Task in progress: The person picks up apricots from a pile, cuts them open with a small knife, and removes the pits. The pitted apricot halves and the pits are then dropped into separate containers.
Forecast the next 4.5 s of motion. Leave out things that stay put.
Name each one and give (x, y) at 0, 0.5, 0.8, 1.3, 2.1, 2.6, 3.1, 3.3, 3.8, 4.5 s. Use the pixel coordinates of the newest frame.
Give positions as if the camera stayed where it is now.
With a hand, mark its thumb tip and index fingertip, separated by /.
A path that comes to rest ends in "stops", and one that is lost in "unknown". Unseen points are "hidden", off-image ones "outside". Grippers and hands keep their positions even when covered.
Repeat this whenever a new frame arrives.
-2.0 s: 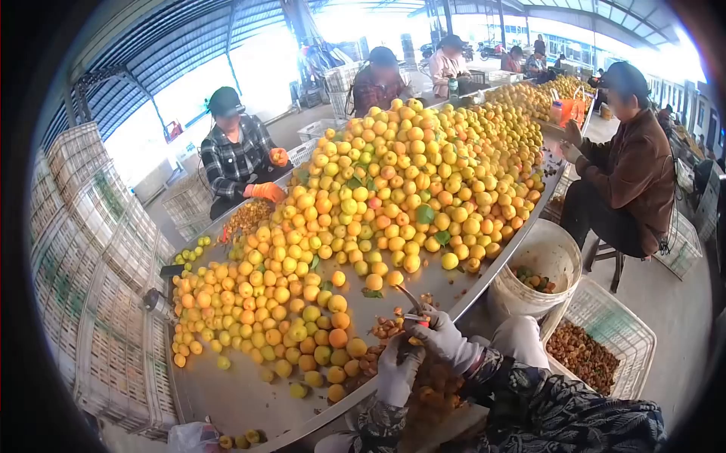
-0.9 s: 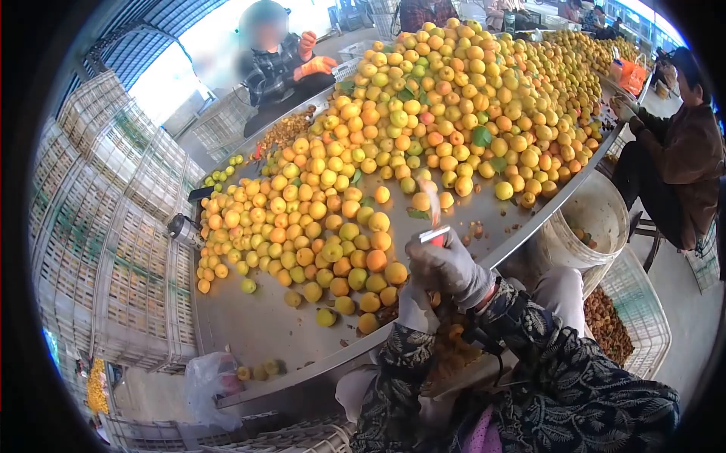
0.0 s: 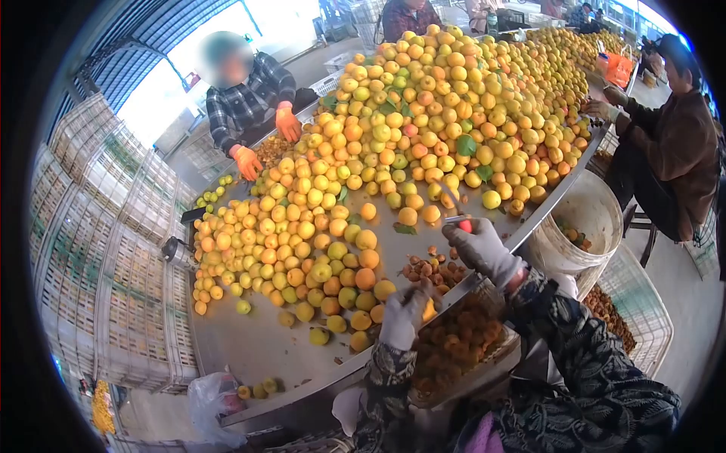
small curved knife with red handle: (457, 213) (407, 202) (391, 231) (398, 265) (413, 279) (412, 271) (433, 290) (435, 294) (448, 300) (453, 309)
yellow-orange apricot: (408, 216) (402, 212) (380, 262) (380, 284) (381, 279) (393, 270) (405, 282) (410, 281) (426, 291) (426, 305)
left hand: (417, 283)/(433, 292) (412, 288)/(421, 294) (371, 278)/(374, 266) (368, 282)/(384, 265) (369, 278)/(384, 265) (382, 275)/(395, 258) (408, 295)/(406, 261) (400, 293)/(413, 264) (432, 294)/(433, 276) (445, 307)/(434, 281)
right hand: (447, 230)/(448, 236) (412, 218)/(410, 206) (392, 264)/(391, 261) (415, 282)/(402, 282) (420, 293)/(424, 283) (417, 290)/(418, 276) (432, 311)/(436, 294) (437, 303)/(434, 291) (445, 311)/(436, 308) (449, 322)/(439, 324)

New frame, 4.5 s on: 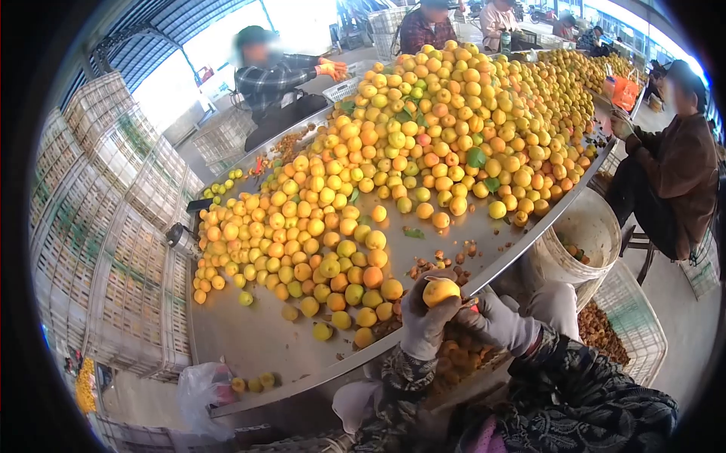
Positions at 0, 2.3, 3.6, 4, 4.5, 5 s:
small curved knife with red handle: (463, 304) (460, 247) (471, 201) (490, 244) (395, 265) (381, 269)
yellow-orange apricot: (441, 293) (441, 290) (439, 283) (425, 276) hidden hidden
left hand: (457, 298)/(447, 274) (432, 292)/(439, 279) (446, 275)/(450, 272) (431, 269)/(429, 266) (362, 293)/(379, 292) (359, 293)/(369, 280)
right hand: (459, 314)/(448, 318) (437, 254)/(432, 253) (450, 210)/(444, 212) (471, 246)/(468, 254) (403, 281)/(410, 275) (382, 304)/(384, 267)

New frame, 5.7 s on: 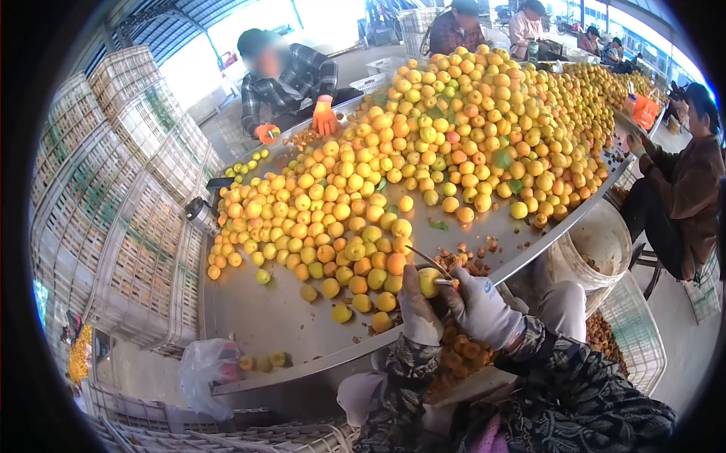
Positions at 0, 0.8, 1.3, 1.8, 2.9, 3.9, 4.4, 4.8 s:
small curved knife with red handle: (438, 271) (447, 261) (435, 282) (458, 294) (472, 302) (488, 236) (491, 248) (453, 267)
yellow apricot: (429, 282) (408, 271) (424, 274) (444, 281) (453, 290) (472, 277) (469, 277) (460, 287)
left hand: (403, 266)/(431, 269) (384, 263)/(405, 263) (401, 272)/(429, 271) (450, 291)/(448, 270) (458, 302)/(457, 280) (490, 287)/(461, 260) (470, 282)/(460, 267) (447, 278)/(457, 276)
right hand: (444, 293)/(448, 282) (455, 278)/(461, 269) (440, 296)/(443, 279) (461, 304)/(464, 288) (470, 310)/(463, 306) (486, 253)/(472, 258) (472, 262)/(467, 259) (452, 274)/(459, 268)

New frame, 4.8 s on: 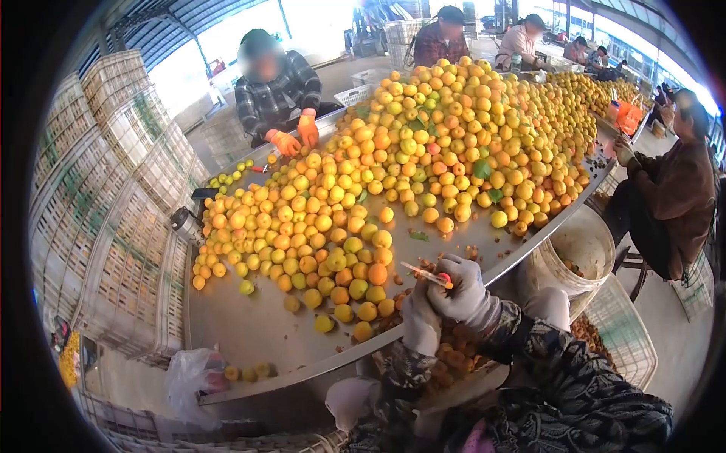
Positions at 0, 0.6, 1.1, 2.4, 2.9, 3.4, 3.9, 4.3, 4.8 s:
small curved knife with red handle: (431, 275) (488, 269) (484, 223) (419, 251) (461, 222) (417, 261) (489, 212) (464, 245) (439, 271)
yellow apricot: (437, 294) (477, 310) (437, 303) (418, 300) (432, 298) (431, 309) (435, 279) (442, 284) (428, 287)
left hand: (426, 287)/(435, 284) (478, 309)/(469, 297) (440, 295)/(439, 286) (418, 280)/(421, 274) (437, 293)/(425, 273) (414, 277)/(424, 271) (433, 276)/(438, 263) (435, 269)/(441, 267) (427, 282)/(431, 273)
right hand: (430, 283)/(437, 277) (475, 282)/(468, 283) (461, 236)/(454, 245) (402, 262)/(397, 263) (432, 239)/(430, 249) (404, 277)/(405, 283) (468, 217)/(465, 231) (450, 252)/(444, 255) (433, 282)/(436, 266)

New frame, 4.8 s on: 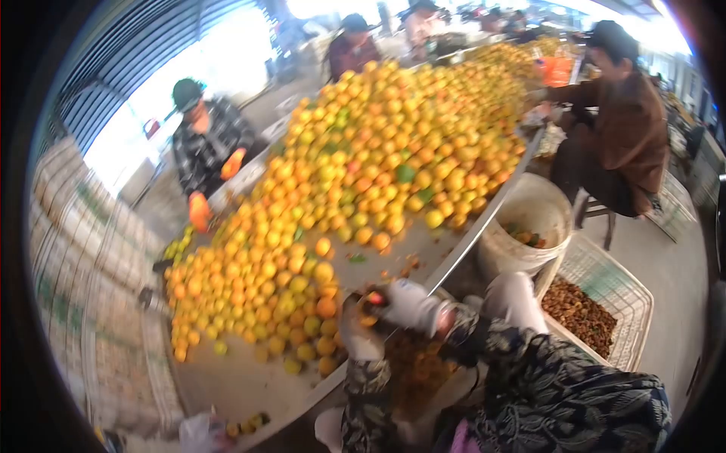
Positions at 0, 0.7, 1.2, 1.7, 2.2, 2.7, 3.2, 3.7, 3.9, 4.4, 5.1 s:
small curved knife with red handle: (373, 296) (319, 293) (324, 292) (345, 307) (342, 301) (361, 309) (364, 313) (379, 316) (386, 328) (396, 317) (394, 280)
deep orange apricot: (327, 307) (323, 307) (324, 319) (333, 318) (336, 316) (338, 310) (351, 308) (361, 310) (364, 329) (378, 307) (371, 313)
left hand: (367, 308)/(368, 298) (309, 329)/(316, 326) (306, 321)/(315, 308) (314, 322)/(320, 309) (328, 316)/(329, 304) (323, 319)/(341, 303) (339, 316)/(351, 303) (359, 322)/(353, 301) (362, 339)/(356, 308) (363, 314)/(370, 298) (364, 315)/(366, 301)
right hand: (368, 309)/(370, 291) (329, 314)/(318, 296) (328, 307)/(332, 312) (349, 318)/(347, 316) (351, 311)/(355, 311) (373, 323)/(378, 312) (371, 328)/(370, 309) (378, 329)/(381, 317) (389, 337)/(392, 326) (400, 322)/(396, 320) (397, 320)/(389, 293)

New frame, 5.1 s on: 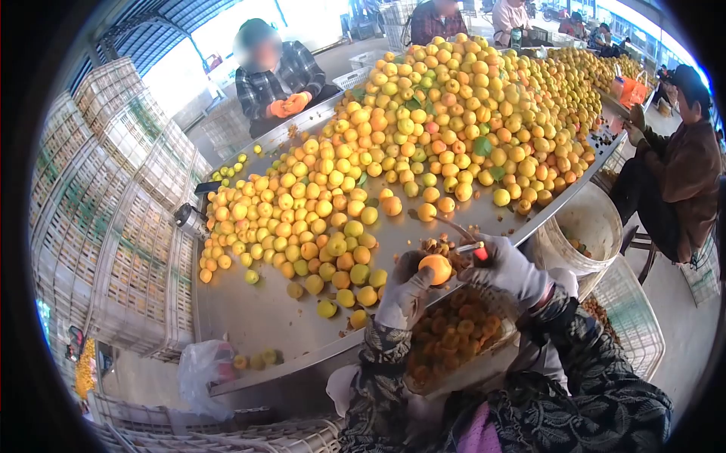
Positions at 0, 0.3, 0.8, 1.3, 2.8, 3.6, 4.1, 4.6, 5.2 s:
small curved knife with red handle: (468, 240) (445, 251) (466, 222) (472, 256) (397, 251) (406, 252) (414, 263) (422, 264) (452, 276)
yellow apricot: (378, 277) (378, 277) (378, 277) (378, 277) (384, 270) (393, 268) (391, 257) (408, 261) (426, 268)
left hand: (432, 268)/(433, 256) (428, 259)/(438, 252) (412, 254)/(422, 245) (407, 243)/(418, 251) (360, 268)/(386, 254) (389, 266)/(390, 255) (375, 266)/(391, 249) (397, 266)/(404, 249) (426, 276)/(424, 255)
right hand: (462, 281)/(459, 253) (442, 285)/(445, 244) (457, 239)/(449, 246) (459, 271)/(456, 263) (406, 273)/(403, 262) (411, 266)/(417, 265) (423, 279)/(428, 267) (428, 281)/(432, 271) (455, 291)/(455, 284)

